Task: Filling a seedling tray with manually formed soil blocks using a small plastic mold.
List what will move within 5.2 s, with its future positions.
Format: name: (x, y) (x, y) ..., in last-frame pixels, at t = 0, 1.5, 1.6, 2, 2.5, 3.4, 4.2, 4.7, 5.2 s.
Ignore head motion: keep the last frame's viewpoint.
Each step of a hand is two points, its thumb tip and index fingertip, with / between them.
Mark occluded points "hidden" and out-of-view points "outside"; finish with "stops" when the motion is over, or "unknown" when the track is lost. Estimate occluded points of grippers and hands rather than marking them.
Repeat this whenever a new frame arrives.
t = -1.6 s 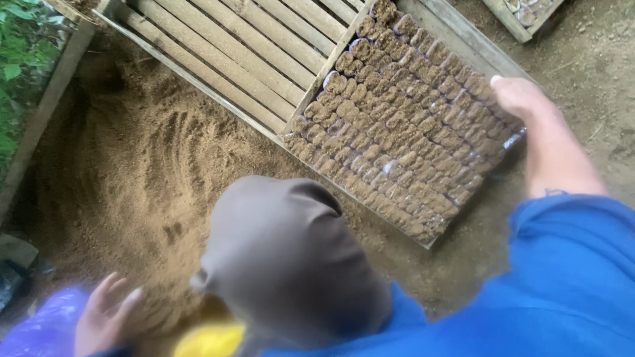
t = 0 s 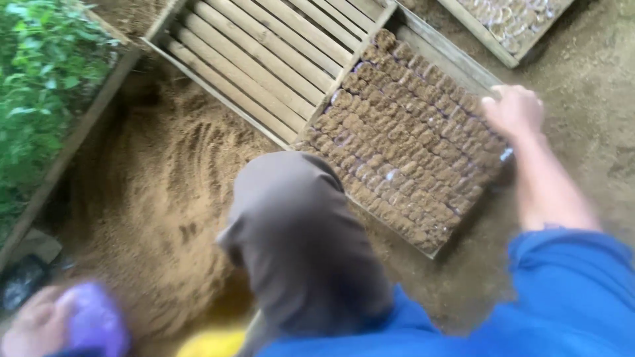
left hand: (78, 299)/(79, 293) (97, 327)/(98, 330) (100, 326)/(101, 329) outside (7, 317)/(24, 319) outside outside outside outside
right hand: (486, 100)/(491, 95) (139, 188)/(119, 176) (139, 188)/(119, 176) outside outside outside outside (53, 255)/(65, 238) (161, 287)/(177, 266)

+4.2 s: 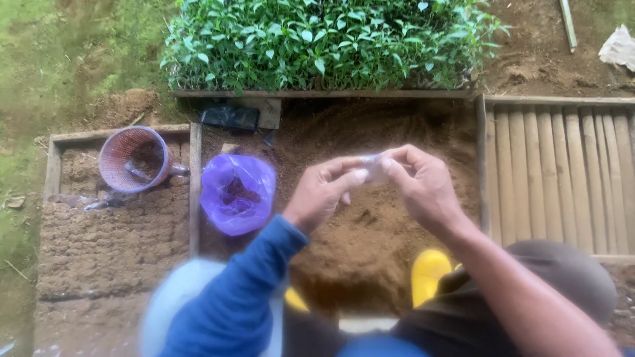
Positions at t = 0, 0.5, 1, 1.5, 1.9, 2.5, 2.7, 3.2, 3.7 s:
small clear plastic sleeve mold: (372, 166) (351, 161) (326, 155) (328, 167) (337, 183) hidden hidden hidden (337, 169)
handful of brown soil: hidden hidden hidden (355, 241) (378, 169) (360, 177) (358, 178) (348, 181) (342, 167)
left hand: (366, 174)/(369, 162) (348, 176)/(350, 158) (326, 178)/(323, 155) (328, 191)/(330, 170) (333, 203)/(338, 186) (344, 218)/(353, 201) (347, 218)/(355, 201) (337, 205)/(345, 191) (324, 184)/(331, 156)
right hand: (384, 164)/(379, 165) (374, 167)/(375, 160) (337, 232)/(352, 229) (346, 217)/(344, 222) (386, 143)/(373, 150) (373, 140)/(364, 163) (370, 144)/(364, 169) (363, 183)/(342, 159) (336, 181)/(331, 171)

